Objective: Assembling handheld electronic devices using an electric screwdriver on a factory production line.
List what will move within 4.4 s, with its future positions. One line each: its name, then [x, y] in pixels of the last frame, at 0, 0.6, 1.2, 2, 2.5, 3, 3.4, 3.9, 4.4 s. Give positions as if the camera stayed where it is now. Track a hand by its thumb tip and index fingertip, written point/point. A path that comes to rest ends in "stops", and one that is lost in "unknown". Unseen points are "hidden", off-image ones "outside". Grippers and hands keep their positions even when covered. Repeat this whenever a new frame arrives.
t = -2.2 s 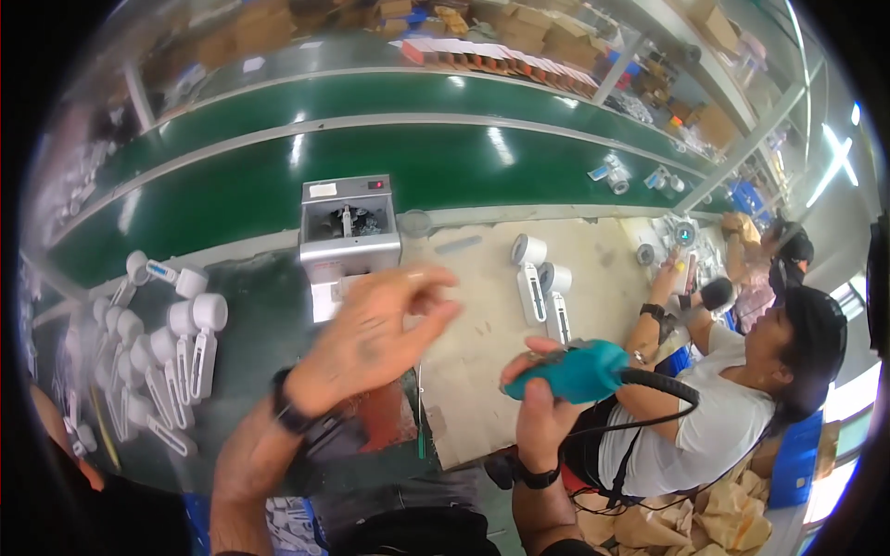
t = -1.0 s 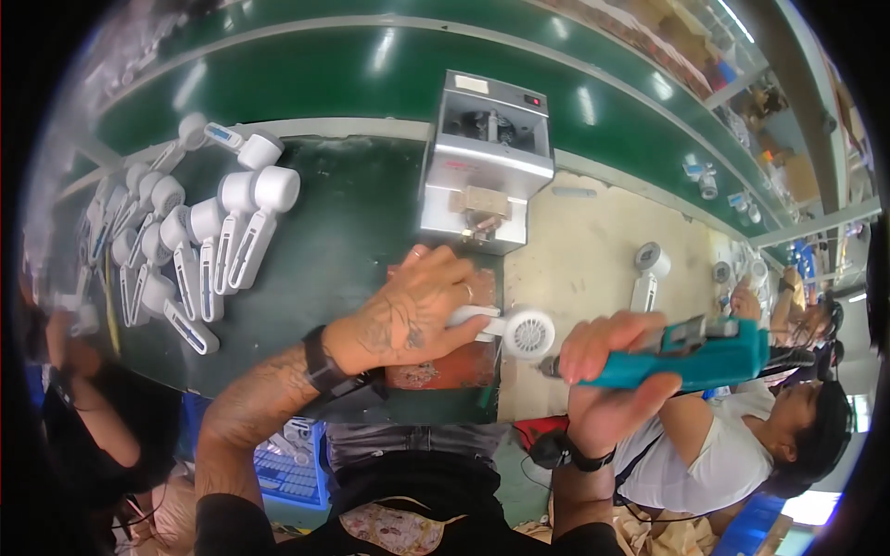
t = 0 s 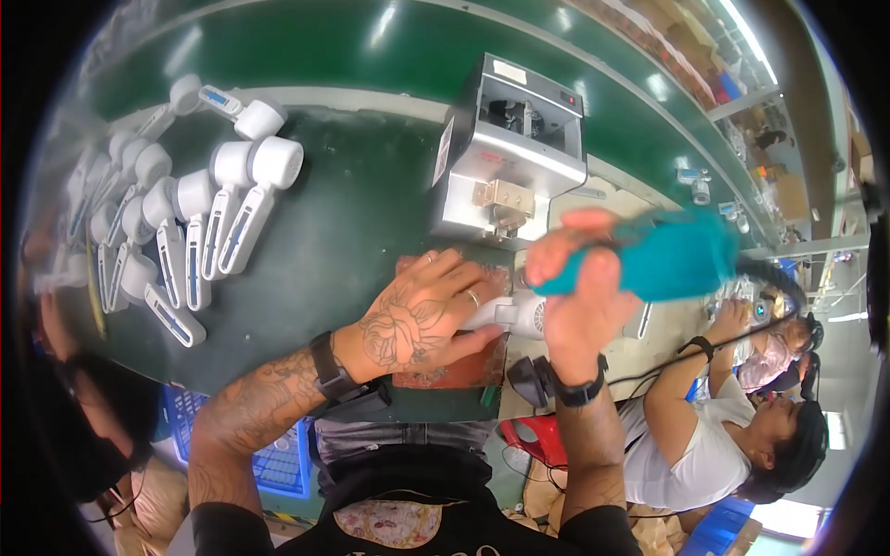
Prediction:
teal electric screwdriver: [647, 260] [632, 295] [649, 263] [647, 319] [632, 323] [627, 337] [661, 412] [655, 410] [656, 431]
white handheld fan: [503, 314] [501, 316] [509, 308] [503, 309] [504, 309] [506, 317] [487, 336] [271, 213] [269, 224]
left hand: [486, 331]/[497, 285] [488, 333]/[501, 285] [485, 326]/[497, 279] [479, 317]/[497, 277] [478, 317]/[498, 278] [488, 328]/[500, 290] [446, 347]/[465, 325] [274, 248]/[278, 211] [615, 291]/[625, 265]
right hand: [602, 255]/[569, 217] [595, 295]/[572, 260] [612, 246]/[581, 218] [635, 323]/[592, 266] [603, 324]/[578, 288] [597, 334]/[578, 311] [671, 427]/[630, 375] [642, 430]/[616, 372] [634, 453]/[615, 396]

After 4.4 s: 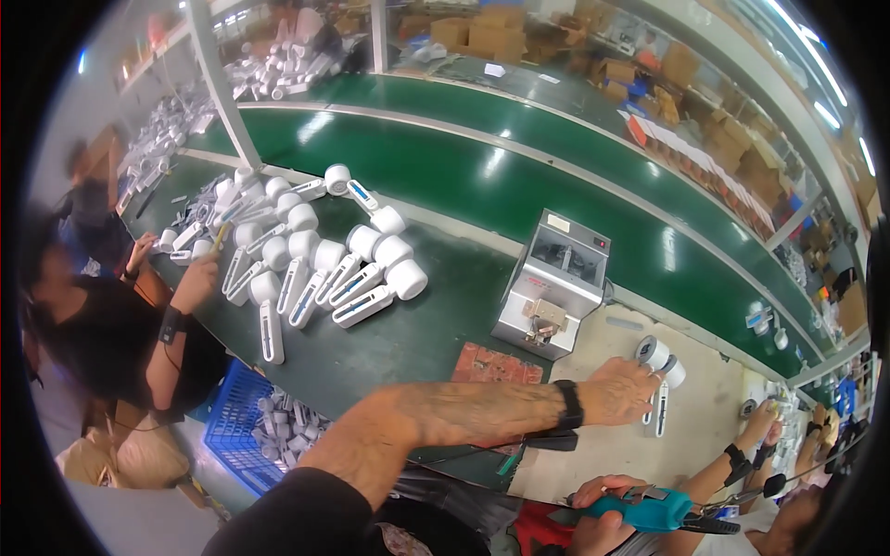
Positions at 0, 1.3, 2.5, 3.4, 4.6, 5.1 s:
teal electric screwdriver: [640, 509] [651, 506] [620, 294] [616, 360] [611, 293] [620, 382]
white handheld fan: [649, 364] [652, 380] [520, 371] [520, 374] [518, 382] [526, 380]
left hand: [638, 406]/[650, 384] [635, 395]/[628, 369] [519, 405]/[529, 376] [521, 407]/[526, 380] [515, 402]/[531, 376] [515, 398]/[529, 372]
right hand: [611, 519]/[609, 478] [618, 505]/[620, 468] [594, 282]/[583, 277] [584, 354]/[581, 340] [582, 283]/[573, 284] [602, 375]/[591, 357]

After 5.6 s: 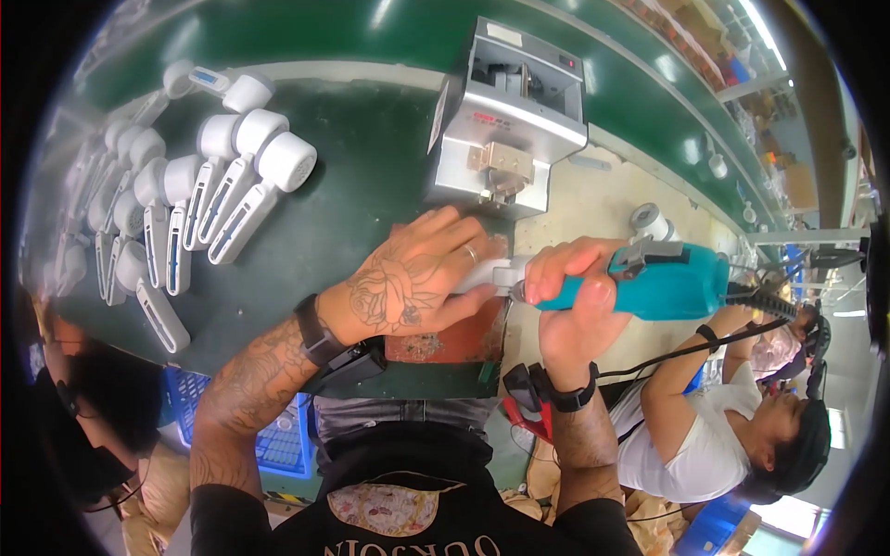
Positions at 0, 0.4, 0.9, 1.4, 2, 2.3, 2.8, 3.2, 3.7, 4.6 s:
teal electric screwdriver: [637, 282] [641, 284] [663, 404] [658, 408] [672, 425] [671, 431] [661, 353] [693, 246] [621, 143] [638, 253]
white handheld fan: [498, 275] [510, 276] [239, 188] [164, 150] [165, 132] stops
white handheld fan: [647, 224] [647, 224] [647, 224] [647, 224] [647, 224] [637, 237] [544, 288] [505, 280] stops
left hand: [479, 291]/[496, 251] [487, 292]/[504, 251] [230, 237]/[211, 207] [156, 155]/[147, 140] [659, 269]/[629, 245] [644, 251]/[623, 226] [521, 302]/[532, 279] [487, 296]/[498, 256] [486, 303]/[492, 262] [483, 300]/[497, 252]
right hand: [604, 280]/[575, 253] [601, 288]/[577, 265] [671, 425]/[628, 360] [643, 435]/[618, 371] [644, 454]/[630, 389] [648, 451]/[630, 393] [645, 361]/[618, 310] [693, 254]/[622, 188] [573, 127]/[545, 125] [599, 244]/[572, 231]

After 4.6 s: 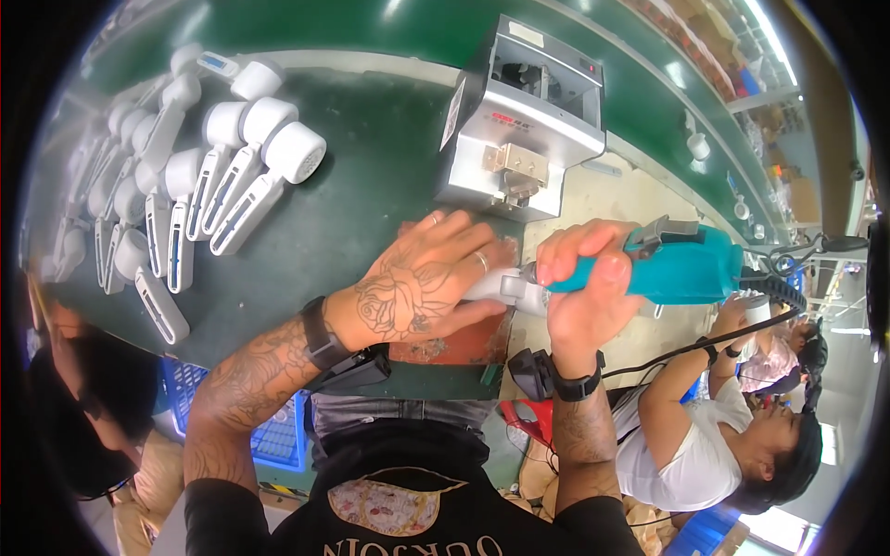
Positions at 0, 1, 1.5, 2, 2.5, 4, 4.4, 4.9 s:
teal electric screwdriver: [651, 268] [649, 202] [659, 310] [644, 306] [656, 397] [654, 422] [677, 378] [669, 325]
white handheld fan: [506, 288] [505, 286] [509, 286] [505, 283] [503, 327] [337, 155] stops
white handheld fan: [665, 266] [665, 266] [665, 266] [665, 266] [665, 266] [637, 260] [536, 295] [509, 303]
left hand: [489, 305]/[506, 257] [484, 292]/[495, 257] [487, 294]/[501, 258] [485, 293]/[501, 259] [479, 338]/[503, 300] [640, 270]/[634, 251] [515, 307]/[524, 278] [500, 312]/[507, 278]
right hand: [614, 258]/[585, 242] [618, 175]/[578, 166] [643, 314]/[600, 259] [611, 301]/[582, 276] [646, 403]/[614, 350] [622, 433]/[612, 387] [659, 384]/[622, 332] [674, 352]/[610, 260]

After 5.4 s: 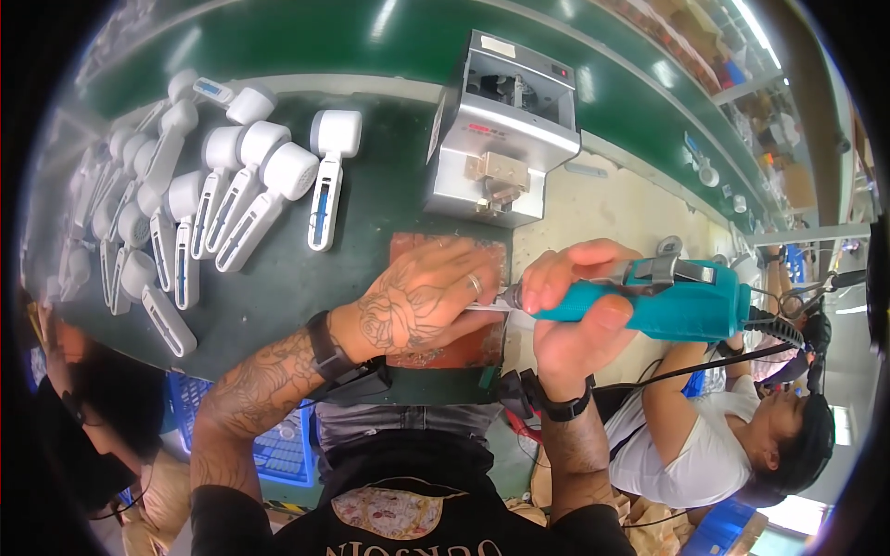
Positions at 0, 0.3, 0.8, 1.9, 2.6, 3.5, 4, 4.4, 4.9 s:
teal electric screwdriver: [642, 300] [645, 301] [665, 277] [645, 248] [620, 235] [645, 267] [640, 285] [584, 278] [674, 398]
white handheld fan: [498, 306] [500, 309] [507, 300] [499, 283] [496, 283] [495, 284] [506, 279] [518, 294] [324, 276]
left hand: [488, 312]/[479, 294] [490, 317]/[477, 297] [493, 311]/[498, 277] [486, 303]/[493, 261] [487, 302]/[493, 262] [481, 297]/[491, 260] [478, 294]/[497, 255] [478, 300]/[503, 261] [326, 293]/[309, 258]
right hand: [633, 320]/[578, 246] [628, 319]/[578, 245] [659, 293]/[592, 222] [620, 240]/[584, 206] [592, 228]/[564, 223] [627, 255]/[584, 218] [577, 279]/[558, 257] [528, 282]/[529, 275] [674, 415]/[640, 356]

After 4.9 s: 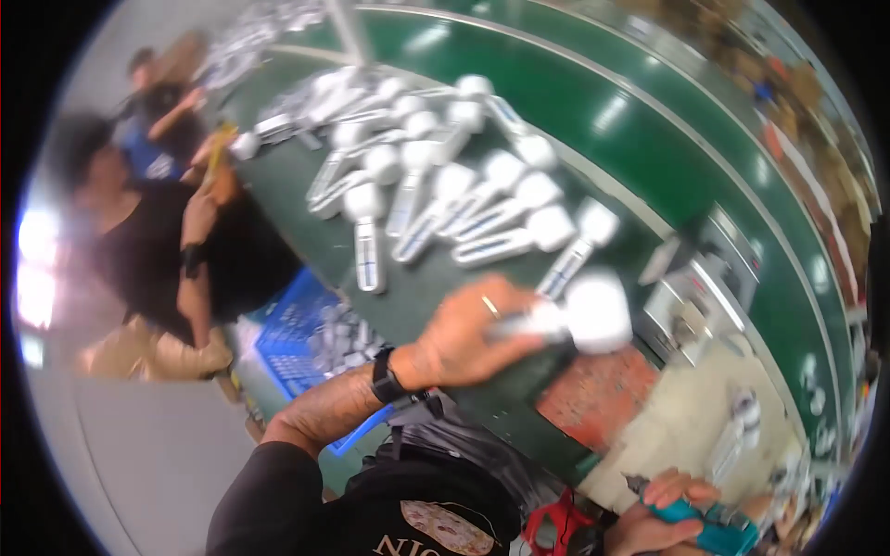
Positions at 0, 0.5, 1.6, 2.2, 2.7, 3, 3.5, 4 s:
teal electric screwdriver: [702, 520] [694, 513] [698, 529] [763, 360] [738, 341] [736, 395] [725, 389] [747, 331]
white handheld fan: [731, 428] [731, 428] [693, 426] [625, 397] [622, 388] stops
left hand: [516, 329]/[522, 297] [279, 174]/[276, 153] [678, 430]/[686, 411] [604, 400]/[629, 375] stops
right hand: [697, 531]/[694, 481] [678, 497]/[670, 479] [677, 533]/[681, 491] [755, 338]/[732, 316] [723, 318]/[704, 313] [722, 378]/[705, 357] [705, 371]/[686, 366] [736, 308]/[719, 295]

